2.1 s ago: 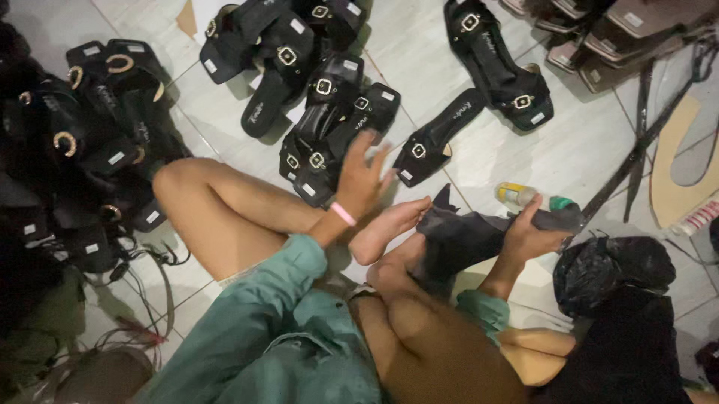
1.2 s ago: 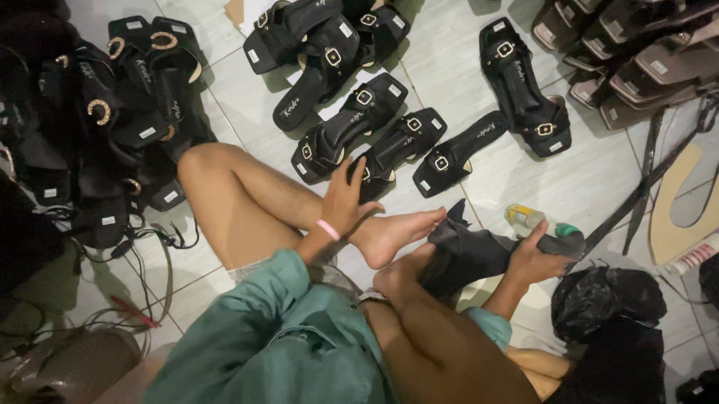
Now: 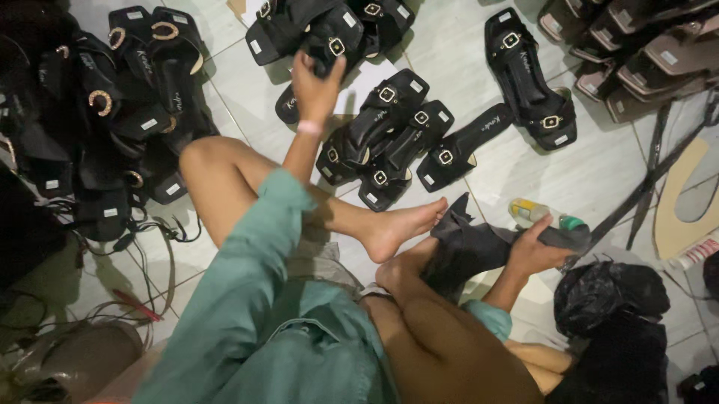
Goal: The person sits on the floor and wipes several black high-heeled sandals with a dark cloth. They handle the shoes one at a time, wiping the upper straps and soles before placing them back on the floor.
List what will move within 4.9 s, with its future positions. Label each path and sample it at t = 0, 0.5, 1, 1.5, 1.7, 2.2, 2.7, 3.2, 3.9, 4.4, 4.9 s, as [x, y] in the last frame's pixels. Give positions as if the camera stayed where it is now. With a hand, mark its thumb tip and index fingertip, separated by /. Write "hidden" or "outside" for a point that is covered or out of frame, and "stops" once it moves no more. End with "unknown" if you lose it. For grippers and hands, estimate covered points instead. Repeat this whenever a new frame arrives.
dark grey cloth: [474, 245] [478, 258] [481, 263] [481, 263] [480, 264] [482, 261] [483, 261] [478, 258] [477, 259] [478, 256] [477, 262]
clear bottle with green cap: [545, 217] [553, 231] [557, 233] [555, 236] [558, 236] [556, 232] [554, 233] [548, 234] [553, 236] [551, 232] [552, 238]
black buckle sandal: [320, 62] [306, 153] [334, 114] [343, 98] [349, 88] [356, 72] [336, 93] stops
nested pair of black buckle sandals: hidden hidden hidden hidden hidden hidden outside outside outside [507, 28] [507, 28]
left hand: [340, 61]/[302, 52] [316, 155]/[306, 138] [325, 163]/[328, 140] [328, 149]/[325, 124] [338, 131]/[336, 104] [354, 119]/[352, 98] [411, 61]/[446, 17] outside [464, 26]/outside [456, 4]/outside outside
right hand: [547, 222]/[580, 237] [553, 232]/[582, 242] [558, 235]/[588, 246] [555, 238]/[584, 246] [557, 238]/[586, 246] [555, 235]/[584, 244] [550, 233]/[558, 239] [548, 234]/[578, 244] [553, 236]/[582, 246] stops

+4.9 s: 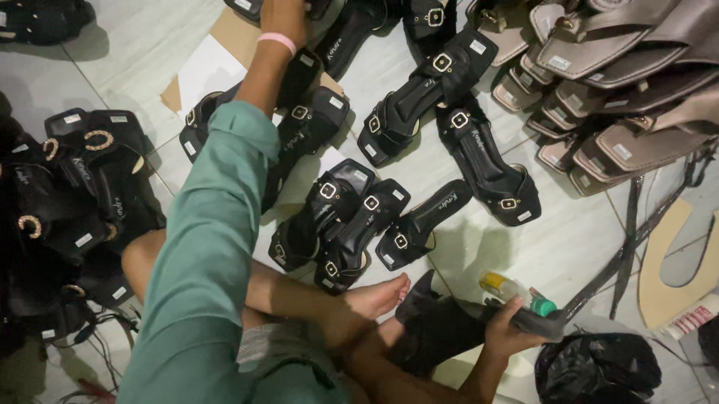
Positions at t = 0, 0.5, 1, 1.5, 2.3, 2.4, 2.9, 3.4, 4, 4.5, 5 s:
dark grey cloth: [444, 325] [443, 329] [451, 311] [454, 332] [453, 330] [452, 331] [449, 334] [455, 332] [471, 318] stops
clear bottle with green cap: [517, 294] [518, 299] [521, 290] [525, 310] [519, 307] [521, 309] [523, 311] [536, 310] [543, 293] [550, 276] [550, 276]
black buckle sandal: [348, 34] [361, 30] hidden hidden [399, 133] [403, 193] [399, 215] [422, 209] stops
left hand: [307, 10]/outside [360, 57]/[349, 12] [382, 98]/[361, 81] unknown
right hand: [517, 294]/[552, 304] [523, 303]/[553, 311] [527, 300]/[560, 314] [529, 319]/[562, 331] [523, 313]/[547, 319] [525, 317]/[549, 318] [528, 320]/[557, 329] [536, 330]/[577, 347] [477, 262]/[489, 235] [304, 16]/outside [313, 15]/outside

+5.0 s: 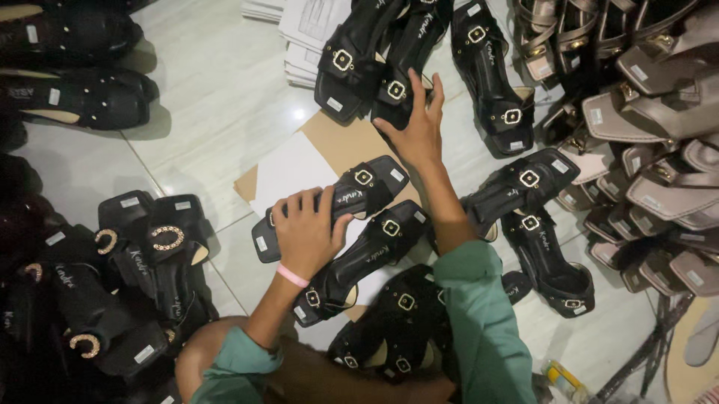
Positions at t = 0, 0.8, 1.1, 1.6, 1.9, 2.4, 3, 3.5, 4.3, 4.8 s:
black buckle sandal: [473, 302] [473, 302] [473, 302] [473, 302] [473, 302] [485, 296] [544, 311] [551, 345] [539, 396] [539, 396]
black buckle sandal: [558, 275] [558, 275] [558, 275] [558, 275] [558, 275] [558, 275] [558, 275] [558, 275] [558, 275] [569, 292]
left hand: [349, 215]/[329, 187] [354, 218]/[331, 194] [355, 222]/[331, 197] [358, 223]/[337, 198] [357, 229]/[339, 204] [380, 242]/[374, 222] [355, 212]/[342, 191] [416, 261]/[418, 244] [435, 293]/[445, 273] [428, 302]/[434, 281]
right hand: [378, 123]/[416, 71] [490, 243]/[521, 230] [477, 250]/[517, 227] [538, 312]/[562, 298] [505, 335]/[535, 329] [462, 340]/[508, 327] [508, 345]/[549, 349] [505, 359]/[538, 372] [551, 311]/[596, 309] [568, 346]/[592, 320]

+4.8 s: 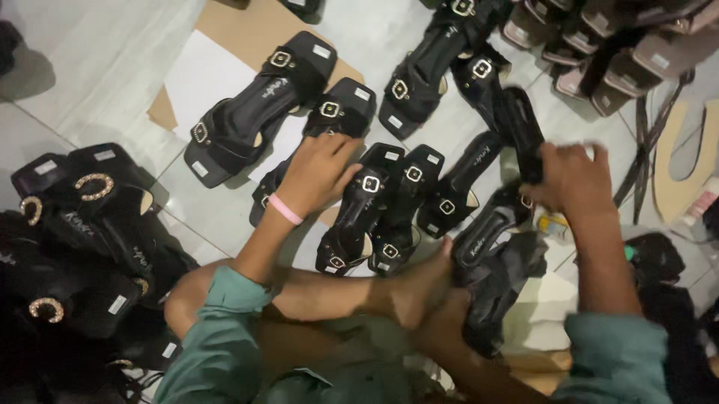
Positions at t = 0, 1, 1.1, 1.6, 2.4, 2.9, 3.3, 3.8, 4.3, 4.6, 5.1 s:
black buckle sandal: [492, 227] [492, 227] [492, 227] [539, 258] [520, 244] [507, 238] [444, 105] hidden hidden hidden hidden
black buckle sandal: [524, 137] [593, 228] [600, 241] [632, 370] [529, 336] [520, 317] [443, 201] hidden hidden hidden hidden
black buckle sandal: [485, 84] [485, 84] [485, 84] [485, 84] [485, 84] [485, 84] [485, 84] [485, 84] [473, 72] [483, 179] outside
black buckle sandal: [458, 184] [458, 184] [458, 184] [458, 184] [458, 184] [458, 184] [458, 184] [458, 184] [488, 183] [484, 248] [460, 272]
left hand: [357, 168]/[358, 145] [369, 210]/[380, 191] [387, 228]/[400, 211] [515, 306]/[521, 282] [507, 274]/[505, 252] [494, 280]/[490, 253] [433, 177]/[418, 150] outside [472, 69]/[470, 24] [466, 174]/[492, 136] [489, 277]/[505, 250]
right hand: [526, 192]/[548, 159] [606, 292]/[610, 275] [636, 310]/[629, 300] outside/[636, 396] [516, 353]/[525, 327] [506, 312]/[522, 292] [518, 290]/[539, 271] [462, 222]/[488, 190] [493, 240]/[511, 221] [518, 285]/[525, 263] [486, 335]/[503, 302]

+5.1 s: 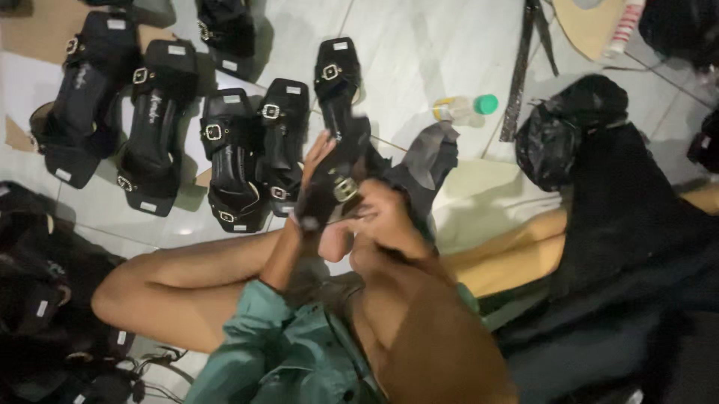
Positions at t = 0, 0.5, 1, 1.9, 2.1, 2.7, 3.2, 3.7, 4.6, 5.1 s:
dark grey cloth: [421, 174] [410, 203] [406, 243] [417, 220] [409, 215] [408, 211] [400, 229] [408, 228] [414, 228] [414, 221]
black buckle sandal: [335, 180] [341, 200] [410, 167] [385, 135] [348, 116] [318, 97] [379, 137] [388, 144] [391, 139] [377, 126]
left hand: [342, 170]/[333, 137] [358, 221]/[359, 208] [412, 206]/[413, 188] [398, 170]/[402, 146] [381, 146]/[378, 131] [356, 123]/[350, 113] [377, 187]/[387, 164] [391, 180]/[395, 120] [406, 185]/[415, 157] [398, 173]/[404, 149]
right hand: [344, 220]/[355, 188] [425, 197]/[436, 193] [425, 231]/[425, 214] [434, 250]/[431, 233] [438, 246]/[440, 243] [437, 244]/[436, 216] [397, 208]/[408, 174] [420, 219]/[422, 212] [440, 242]/[426, 222] [441, 232]/[439, 210]

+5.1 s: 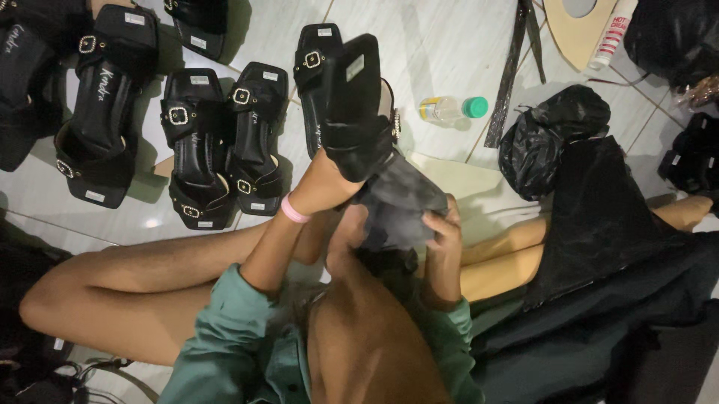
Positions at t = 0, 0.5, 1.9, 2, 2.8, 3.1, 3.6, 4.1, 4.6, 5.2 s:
dark grey cloth: [399, 208] [388, 193] [412, 178] [415, 182] [438, 173] [431, 172] [419, 195] [403, 205] [404, 203] [396, 213]
clear bottle with green cap: [453, 109] [453, 109] [455, 104] [452, 105] [519, 151] [485, 129] [456, 104] stops
black buckle sandal: [357, 110] [319, 68] [363, 144] [369, 144] [371, 152] [365, 146] [366, 147] [364, 151] [362, 151] [379, 154]
left hand: [380, 163]/[387, 137] [354, 111]/[343, 84] [372, 184]/[338, 130] [375, 188]/[340, 128] [365, 193]/[343, 132] [380, 194]/[376, 153] [380, 189]/[381, 162] [379, 194]/[382, 171] [376, 191]/[377, 165] [375, 198]/[369, 117]
right hand: [427, 223]/[425, 199] [433, 227]/[430, 213] [444, 104]/[473, 95] [446, 101]/[473, 95] [507, 159]/[495, 132] [506, 130]/[532, 137] [456, 162]/[464, 157] [405, 208]/[413, 219] [408, 206]/[411, 204] [403, 224]/[416, 227]

